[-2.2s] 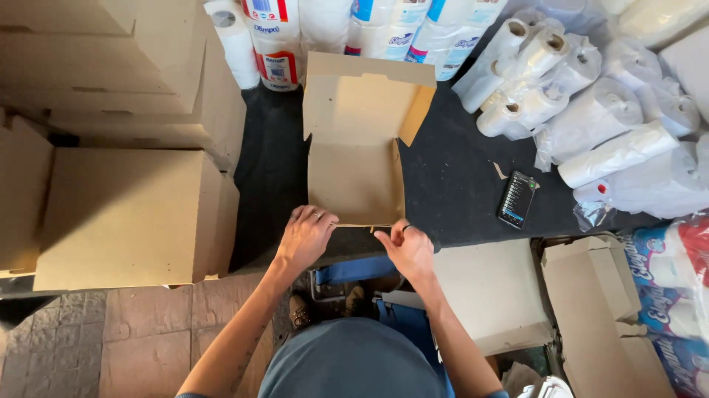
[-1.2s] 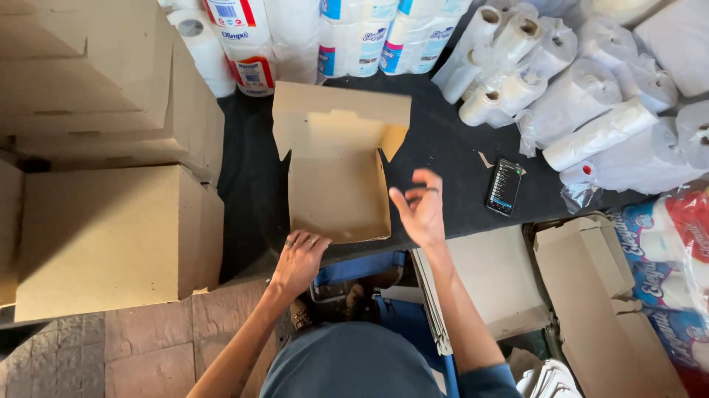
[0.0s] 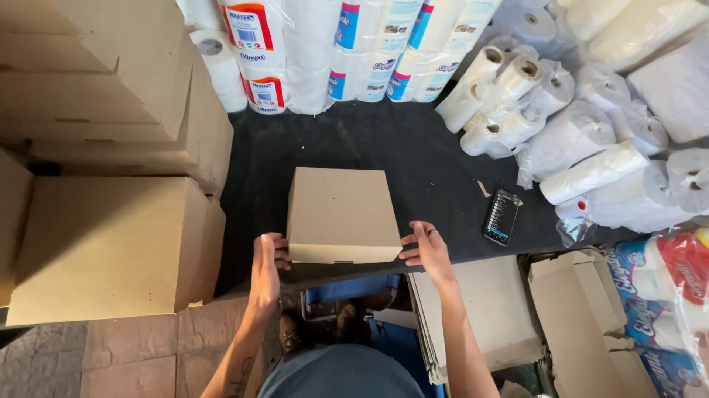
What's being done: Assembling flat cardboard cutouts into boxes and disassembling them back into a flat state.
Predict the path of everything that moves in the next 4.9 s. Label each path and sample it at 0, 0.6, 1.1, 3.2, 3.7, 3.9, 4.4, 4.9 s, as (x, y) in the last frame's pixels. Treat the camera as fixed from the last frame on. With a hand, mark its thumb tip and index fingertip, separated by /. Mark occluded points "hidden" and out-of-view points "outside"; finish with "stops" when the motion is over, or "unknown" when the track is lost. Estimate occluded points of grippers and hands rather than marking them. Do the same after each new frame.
foldable brown cardboard box cutout: (578, 334) (578, 334) (578, 334) (578, 334) (608, 351) (637, 357) (702, 335) (604, 172)
left hand: (264, 237)/(279, 236) (313, 241)/(291, 234) (312, 273)/(286, 242) unknown
right hand: (418, 224)/(410, 227) (380, 239)/(387, 237) (379, 259)/(386, 241) (506, 215)/(513, 221) (550, 331)/(550, 334) (589, 338)/(586, 336) (666, 397)/(670, 387) (552, 284)/(538, 259)

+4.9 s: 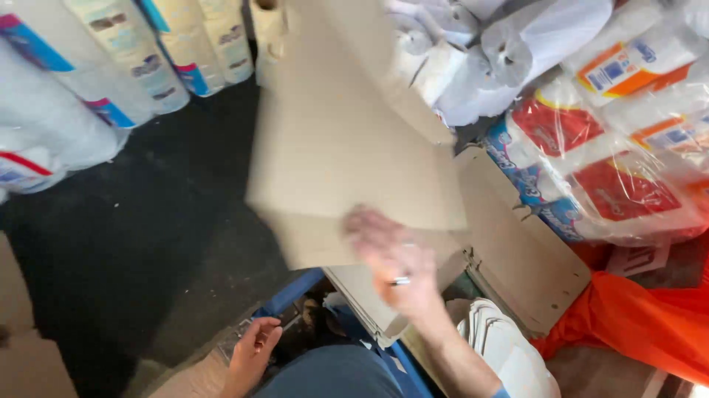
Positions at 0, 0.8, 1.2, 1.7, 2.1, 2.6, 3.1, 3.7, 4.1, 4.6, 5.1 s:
foldable brown cardboard box cutout: (349, 133) (168, 263) (168, 262) (166, 268) (166, 264) (179, 247) (184, 242) (185, 238) (202, 240) (210, 232) (205, 227)
left hand: (277, 329)/(279, 327) (200, 337)/(192, 327) (216, 315)/(194, 307) (210, 301)/(202, 293) (217, 283)/(184, 273) (239, 276)/(198, 266) (241, 273)/(209, 260) (234, 275)/(220, 263) (187, 331)/(91, 351) (161, 332)/(143, 336) (159, 349)/(123, 336)
right hand: (376, 262)/(352, 245) (158, 349)/(138, 321) (266, 276)/(266, 274) (265, 270)/(268, 265) (262, 268)/(264, 267) (263, 270)/(260, 270) (256, 273)/(255, 272) (251, 272)/(253, 274) (265, 262)/(268, 263) (215, 321)/(203, 299) (182, 297)/(184, 296)

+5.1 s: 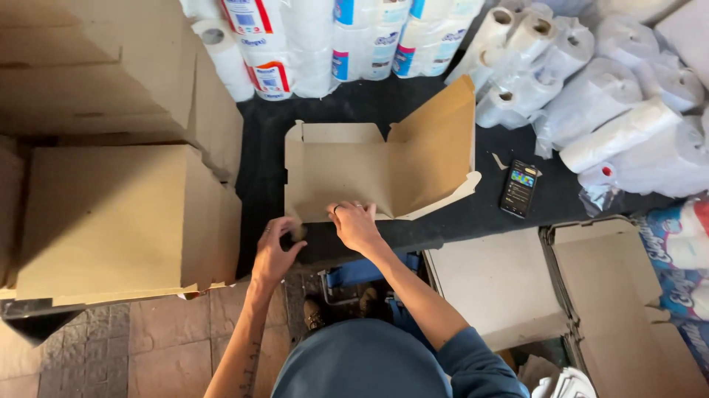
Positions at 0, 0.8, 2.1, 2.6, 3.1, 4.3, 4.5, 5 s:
foldable brown cardboard box cutout: (385, 168) (379, 167) (379, 172) (370, 186) (353, 168) (346, 165) (343, 165) (365, 177)
left hand: (307, 243)/(292, 220) (298, 222)/(298, 220) (339, 268)/(341, 270) (338, 293)/(355, 239) (373, 244)/(367, 237) (385, 230)/(387, 230) (369, 240)/(381, 216) (346, 233)/(348, 233)
right hand: (331, 216)/(330, 217) (333, 215)/(329, 217) (356, 260)/(374, 264) (429, 254)/(428, 238) (403, 256)/(412, 238) (403, 237)/(404, 236) (413, 237)/(410, 233) (470, 221)/(458, 219)

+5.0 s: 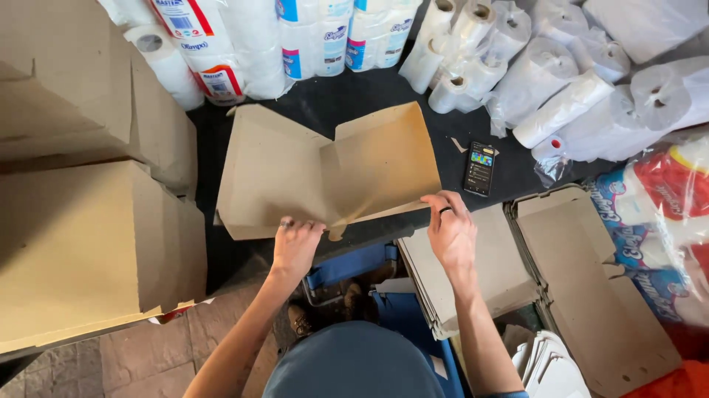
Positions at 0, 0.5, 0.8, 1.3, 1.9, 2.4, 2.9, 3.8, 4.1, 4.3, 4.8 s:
foldable brown cardboard box cutout: (330, 175) (303, 174) (301, 175) (304, 171) (302, 168) (308, 159) (312, 154) (308, 153) (315, 152) (311, 157) (309, 155)
left hand: (318, 232)/(320, 233) (321, 220)/(323, 221) (318, 222)/(320, 221) (318, 221)/(321, 218) (298, 249)/(299, 233) (318, 259)/(323, 259) (332, 233)/(331, 230) (325, 244)/(325, 222) (289, 248)/(284, 242) (287, 238)/(284, 237) (286, 239)/(283, 238)
right hand: (435, 205)/(424, 205) (345, 235)/(341, 226) (343, 218)/(342, 218) (329, 218)/(336, 223) (340, 212)/(346, 216) (355, 235)/(347, 216) (355, 238)/(360, 236) (348, 232)/(350, 236) (367, 221)/(362, 211) (332, 239)/(326, 225) (311, 235)/(311, 233)

